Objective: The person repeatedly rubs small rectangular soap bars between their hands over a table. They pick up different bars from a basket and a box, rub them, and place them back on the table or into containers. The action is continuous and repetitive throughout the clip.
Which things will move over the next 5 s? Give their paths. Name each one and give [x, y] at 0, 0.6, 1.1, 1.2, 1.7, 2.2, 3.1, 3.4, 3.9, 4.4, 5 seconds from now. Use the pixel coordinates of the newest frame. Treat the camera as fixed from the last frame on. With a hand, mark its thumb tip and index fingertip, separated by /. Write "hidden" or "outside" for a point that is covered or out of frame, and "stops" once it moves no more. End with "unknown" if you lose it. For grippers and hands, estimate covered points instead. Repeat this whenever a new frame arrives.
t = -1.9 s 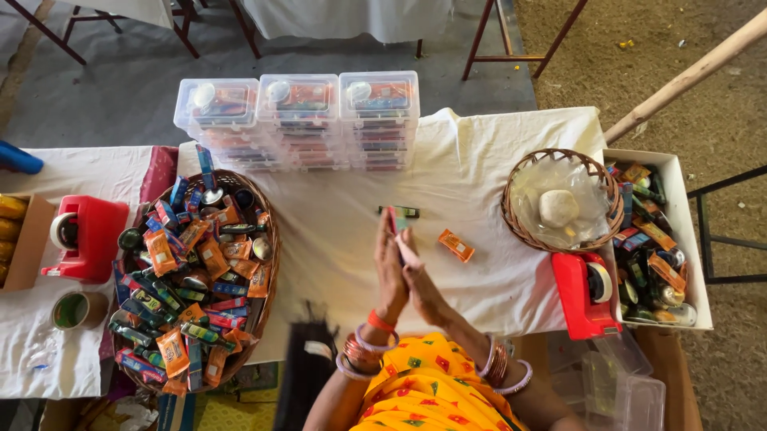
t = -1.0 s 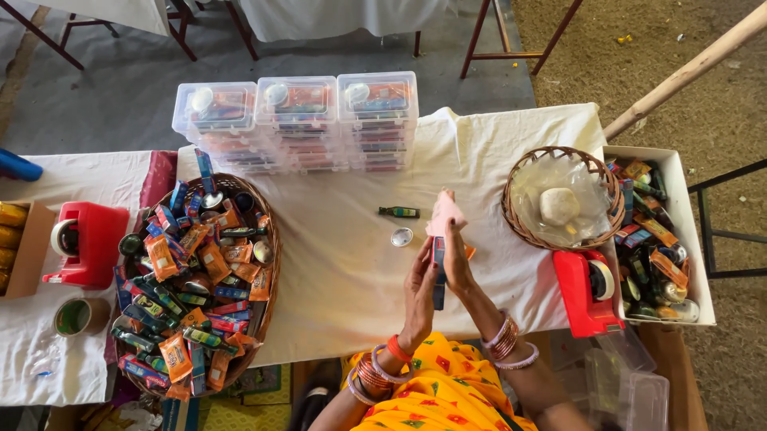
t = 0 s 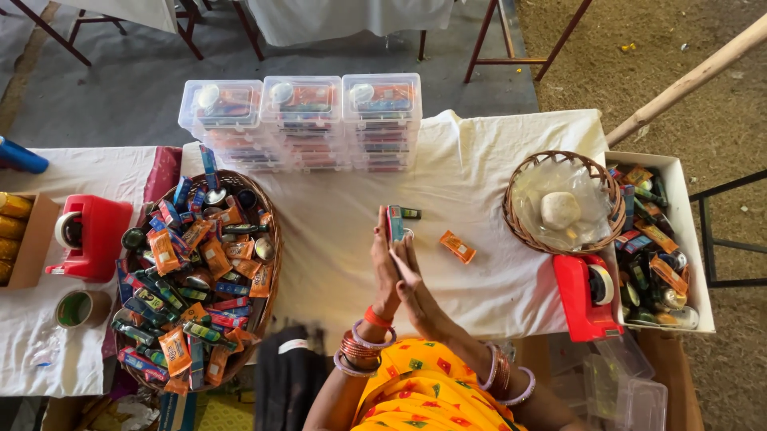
blue and red toothpaste box: [395, 230] [401, 232] [435, 263] [417, 250] [444, 264] [414, 232] [439, 260] [398, 226] [431, 263] [416, 247] [397, 226]
pink cloth: [405, 268] [409, 255] [442, 216] [433, 234] [452, 216] [423, 250] [448, 213] [413, 261] [442, 221] [425, 238] [409, 272]
left hand: [383, 233]/[388, 212] [387, 237]/[393, 216] [431, 256]/[424, 229] [415, 245]/[410, 221] [430, 256]/[438, 237] [408, 242]/[405, 219] [431, 258]/[430, 237] [399, 235]/[390, 212] [425, 256]/[425, 232] [409, 254]/[412, 231] [396, 238]/[393, 217]
right hand: [404, 281]/[399, 240] [412, 268]/[408, 235] [450, 229]/[437, 217] [437, 245]/[423, 231] [458, 229]/[452, 207] [422, 263]/[417, 234] [445, 225]/[446, 199] [415, 275]/[408, 241] [441, 237]/[439, 217] [423, 248]/[423, 216] [405, 279]/[405, 239]

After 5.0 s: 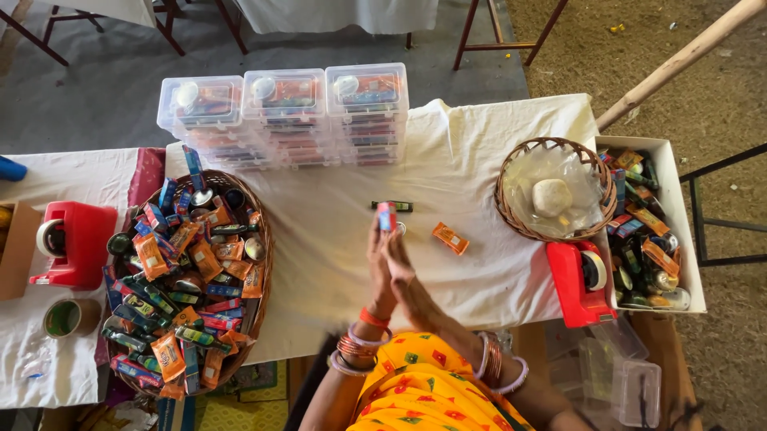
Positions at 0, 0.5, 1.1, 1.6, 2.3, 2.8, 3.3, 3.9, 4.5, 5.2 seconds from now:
blue and red toothpaste box: [386, 223] [379, 224] [392, 226] [426, 255] [429, 261] [397, 229] [428, 285] [463, 250] [489, 254] [489, 254]
pink cloth: [399, 268] [397, 271] [406, 240] [433, 211] [437, 212] [412, 257] [430, 283] [479, 260] [492, 278] [462, 251]
left hand: [386, 234]/[382, 213] [369, 235]/[377, 215] [394, 240]/[397, 221] [415, 254]/[415, 233] [415, 256]/[418, 233] [397, 239]/[395, 215] [423, 282]/[422, 261] [406, 261]/[401, 245] [405, 221]/[401, 212] [387, 221]/[380, 214]
right hand: [395, 276]/[394, 235] [392, 281]/[384, 246] [407, 252]/[402, 221] [434, 223]/[432, 200] [437, 227]/[429, 212] [412, 265]/[407, 232] [435, 261]/[416, 260] [495, 246]/[479, 239] [511, 265]/[499, 257] [479, 239]/[468, 232]

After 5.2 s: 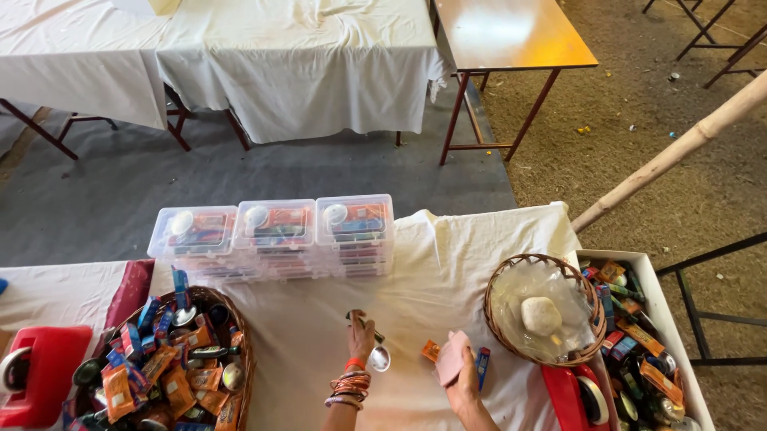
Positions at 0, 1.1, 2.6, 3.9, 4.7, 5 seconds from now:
pink cloth: [451, 358] [419, 320] [412, 346] [427, 339] [407, 365] [388, 391]
small dark green bottle: [366, 326] outside outside outside outside outside
left hand: [370, 322]/[363, 313] [383, 376]/[411, 345] [383, 402]/[395, 357] [424, 399]/[415, 361] [393, 385]/[389, 350] [374, 365]/[370, 334]
right hand: [468, 346]/[456, 335] [419, 332]/[424, 303] [414, 370]/[404, 340] [442, 358]/[428, 329] [411, 385]/[409, 342] [395, 415]/[388, 372]

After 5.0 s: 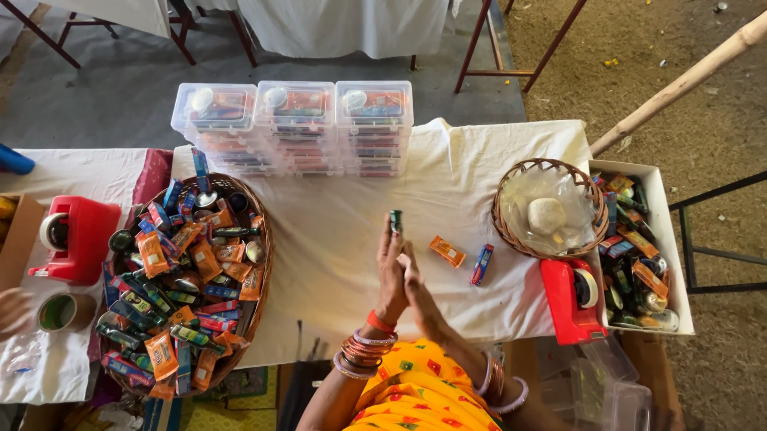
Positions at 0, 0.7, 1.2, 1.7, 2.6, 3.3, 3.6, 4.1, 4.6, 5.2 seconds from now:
pink cloth: [406, 263] [428, 225] [431, 235] [432, 251] [443, 252] [406, 249] [428, 227] [441, 243] [416, 266] [415, 271]
small dark green bottle: [395, 227] [420, 244] [427, 275] [423, 286] [425, 245] [401, 232] [421, 254] [428, 258] [404, 231] [401, 229]
left hand: [396, 238]/[392, 217] [419, 252]/[422, 240] [420, 258]/[424, 247] [417, 267]/[432, 279] [429, 252]/[416, 238] [386, 246]/[396, 228] [412, 266]/[411, 236] [409, 267]/[421, 235] [393, 243]/[395, 214] [402, 242]/[387, 213]
right hand: [412, 280]/[407, 251] [436, 241]/[433, 217] [438, 241]/[441, 217] [443, 252]/[429, 243] [463, 235]/[427, 223] [409, 266]/[405, 238] [431, 236]/[427, 218] [447, 244]/[437, 228] [417, 276]/[415, 248] [419, 283]/[414, 257]

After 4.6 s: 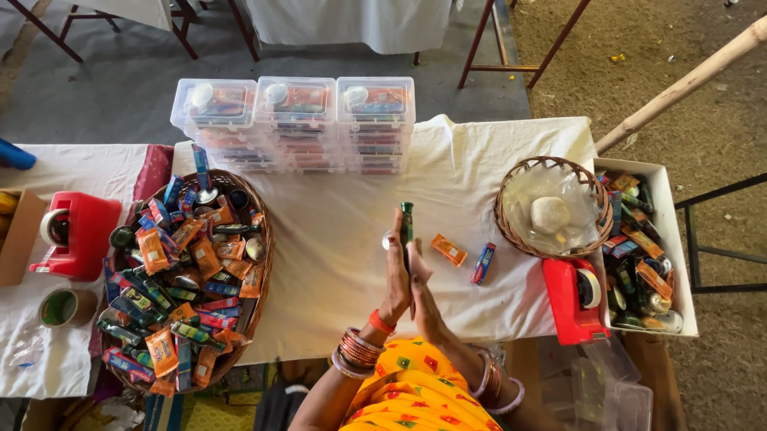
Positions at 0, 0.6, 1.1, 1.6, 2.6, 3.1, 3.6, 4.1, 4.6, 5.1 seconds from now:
pink cloth: [418, 266] [417, 271] [438, 234] [445, 230] [425, 267] [456, 225] [439, 237] [417, 283] [443, 235] [451, 226]
small dark green bottle: [406, 230] [403, 228] [426, 250] [443, 275] [405, 234] [447, 266] [427, 254] [400, 227] [429, 248] [440, 272]
left hand: [394, 243]/[397, 213] [404, 241]/[389, 212] [420, 256]/[416, 228] [441, 279]/[433, 248] [408, 242]/[401, 216] [443, 274]/[438, 242] [427, 261]/[420, 232] [399, 237]/[389, 207] [421, 253]/[416, 224] [430, 269]/[435, 247]
right hand: [419, 276]/[418, 247] [420, 282]/[416, 256] [448, 245]/[427, 229] [462, 236]/[439, 223] [430, 278]/[416, 249] [469, 239]/[447, 228] [442, 253]/[434, 232] [423, 290]/[417, 251] [449, 252]/[433, 233] [461, 241]/[445, 228]

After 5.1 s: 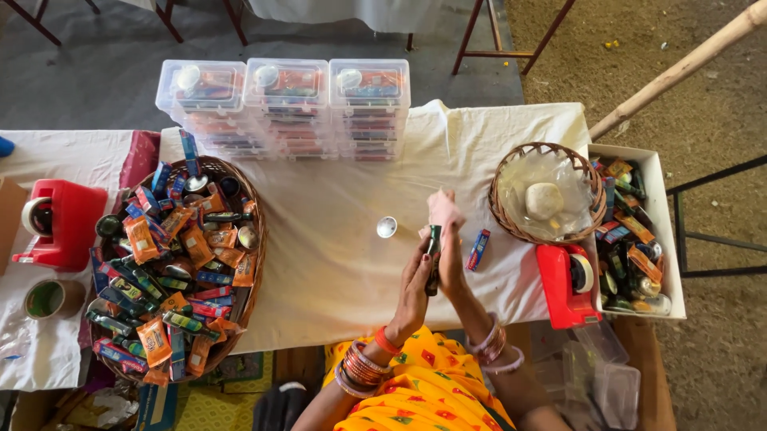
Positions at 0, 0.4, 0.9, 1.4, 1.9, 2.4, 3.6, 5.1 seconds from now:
pink cloth: [443, 213] [405, 270] [436, 225] [446, 218] [408, 266] [420, 248] [434, 217] [427, 222]
small dark green bottle: [433, 259] [388, 222] [419, 237] [435, 255] [396, 217] [401, 227] [433, 251] [420, 242]
left hand: [423, 256]/[428, 234] [385, 224]/[384, 202] [412, 242]/[408, 213] [430, 260]/[431, 233] [394, 231]/[391, 207] [393, 234]/[393, 211] [433, 257]/[424, 230] [413, 243]/[411, 219]
right hand: [454, 228]/[438, 215] [410, 283]/[401, 245] [437, 243]/[419, 224] [451, 233]/[437, 217] [408, 283]/[403, 245] [419, 264]/[406, 236] [451, 229]/[435, 210] [432, 241]/[418, 222]

